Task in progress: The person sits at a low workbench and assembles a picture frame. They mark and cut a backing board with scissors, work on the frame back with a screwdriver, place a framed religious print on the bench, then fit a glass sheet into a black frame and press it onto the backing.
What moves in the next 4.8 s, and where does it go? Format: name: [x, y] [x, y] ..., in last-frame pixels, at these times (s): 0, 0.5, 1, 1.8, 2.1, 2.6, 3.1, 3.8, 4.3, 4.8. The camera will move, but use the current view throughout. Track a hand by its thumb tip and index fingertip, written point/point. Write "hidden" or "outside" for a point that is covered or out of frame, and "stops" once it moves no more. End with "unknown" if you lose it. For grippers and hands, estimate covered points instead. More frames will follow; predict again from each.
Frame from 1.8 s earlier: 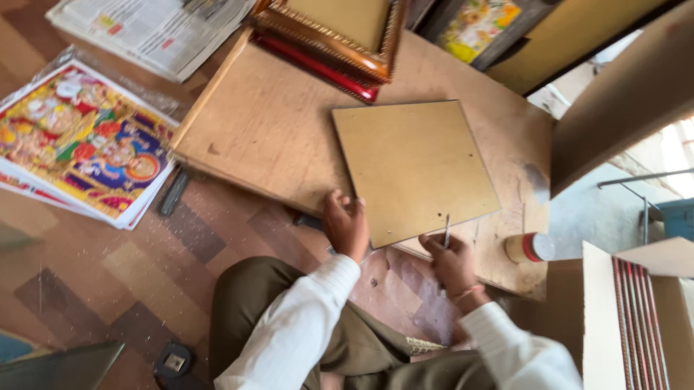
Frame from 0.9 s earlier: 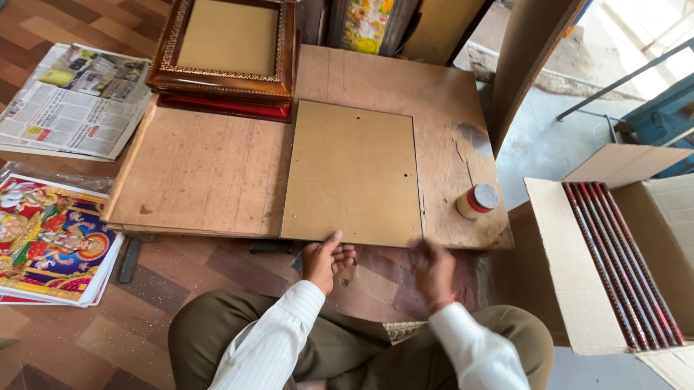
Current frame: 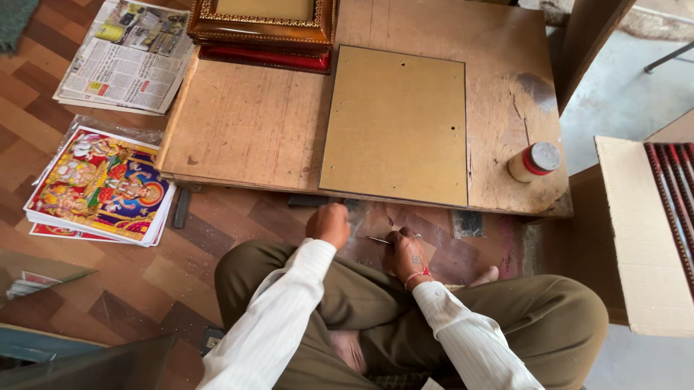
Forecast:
black-handled screwdriver: [385, 242] [396, 251] [396, 251] [396, 251] [396, 251] [394, 250] [415, 233] [421, 180] stops
left hand: [345, 221]/[347, 218] [353, 210]/[348, 210] [374, 204]/[372, 200] [382, 188]/[388, 185] [383, 188]/[388, 185] [391, 185]/[387, 185] stops
right hand: [387, 247]/[387, 241] [358, 232]/[357, 229] [376, 231]/[374, 227] [403, 191]/[400, 185] [401, 192]/[399, 183] [401, 264]/[407, 252] [418, 234]/[424, 227] [425, 178]/[437, 164] [418, 177]/[434, 165] [418, 175]/[432, 164]

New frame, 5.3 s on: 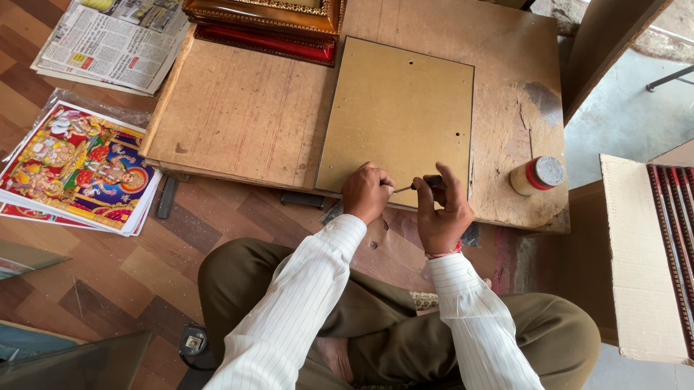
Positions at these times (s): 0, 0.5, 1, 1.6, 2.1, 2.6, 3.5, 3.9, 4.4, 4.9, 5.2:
black-handled screwdriver: [419, 185] [413, 175] stops
left hand: [388, 188]/[390, 189] [403, 184]/[404, 178] stops
right hand: [421, 181]/[439, 165] [418, 169]/[422, 147] [412, 164]/[420, 151] [414, 164]/[417, 147] [410, 164]/[416, 152] [425, 167]/[422, 143] [428, 170]/[426, 156] [421, 170]/[429, 152] [414, 164]/[422, 156] [421, 163]/[422, 146] [413, 159]/[429, 165]

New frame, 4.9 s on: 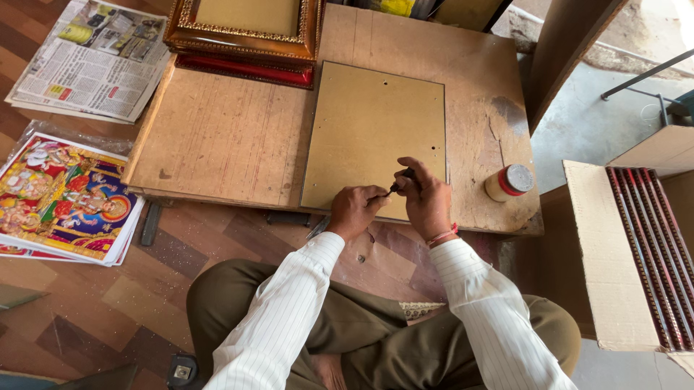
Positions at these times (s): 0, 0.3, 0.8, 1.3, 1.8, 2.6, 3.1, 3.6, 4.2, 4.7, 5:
right hand: [401, 176]/[401, 160] [393, 173]/[409, 178] [384, 176]/[397, 175] [390, 176]/[398, 174] [385, 182]/[397, 179] [392, 182]/[401, 178] [400, 184]/[398, 175] [396, 184]/[397, 169] [394, 181]/[398, 177] [395, 183]/[388, 165] [397, 182]/[392, 172]

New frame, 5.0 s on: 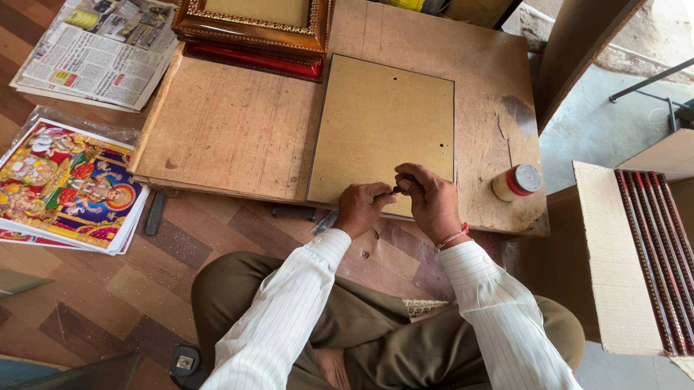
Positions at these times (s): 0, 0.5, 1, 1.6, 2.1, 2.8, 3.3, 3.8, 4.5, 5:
black-handled screwdriver: [398, 188] [400, 188] [399, 188] [402, 192] [398, 187] [402, 189] [401, 188] [401, 189] [403, 189] [451, 253]
left hand: [396, 198]/[391, 193] [397, 197]/[392, 192] [395, 197]/[393, 192] [397, 198]/[394, 194] [396, 198]/[391, 192] [396, 198]/[391, 194] [395, 197]/[391, 193] [396, 198]/[392, 194] [392, 191]/[393, 188] [377, 211]/[380, 205]
right hand: [405, 179]/[400, 169] [403, 175]/[409, 177] [399, 178]/[411, 182] [400, 178]/[414, 185] [404, 179]/[405, 163] [400, 178]/[413, 182] [406, 184]/[412, 179] [409, 184]/[409, 170] [404, 183]/[418, 187] [475, 227]/[469, 225]

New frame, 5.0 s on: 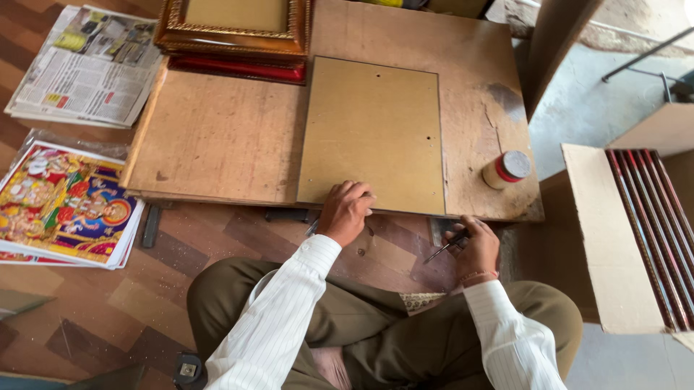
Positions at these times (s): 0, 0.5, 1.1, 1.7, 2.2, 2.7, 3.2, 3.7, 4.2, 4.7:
black-handled screwdriver: [448, 245] [454, 212] [393, 180] [397, 184] [397, 186] [391, 185] [388, 180] [399, 182] [440, 203] [384, 260]
left hand: [369, 208]/[373, 202] [377, 204]/[381, 204] [390, 193]/[389, 184] [393, 195]/[394, 187] [391, 197]/[390, 193] [390, 197]/[385, 193] [391, 193]/[378, 191] [388, 196]/[383, 193] [375, 197]/[376, 199] [377, 195]/[365, 194]
right hand: [469, 217]/[463, 216] [459, 200]/[461, 192] [389, 167]/[397, 159] [396, 173]/[404, 163] [396, 175]/[405, 167] [395, 179]/[391, 156] [391, 180]/[392, 155] [390, 183]/[389, 156] [437, 200]/[426, 177] [369, 273]/[361, 268]

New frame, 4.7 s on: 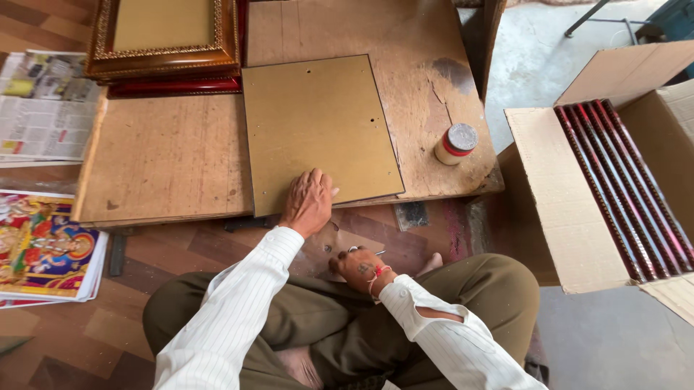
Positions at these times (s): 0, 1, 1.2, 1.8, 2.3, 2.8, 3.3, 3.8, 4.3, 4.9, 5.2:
yellow-handled scissors: hidden outside outside outside outside [377, 244] [408, 175] [427, 203] [401, 205] [386, 194] [389, 185]

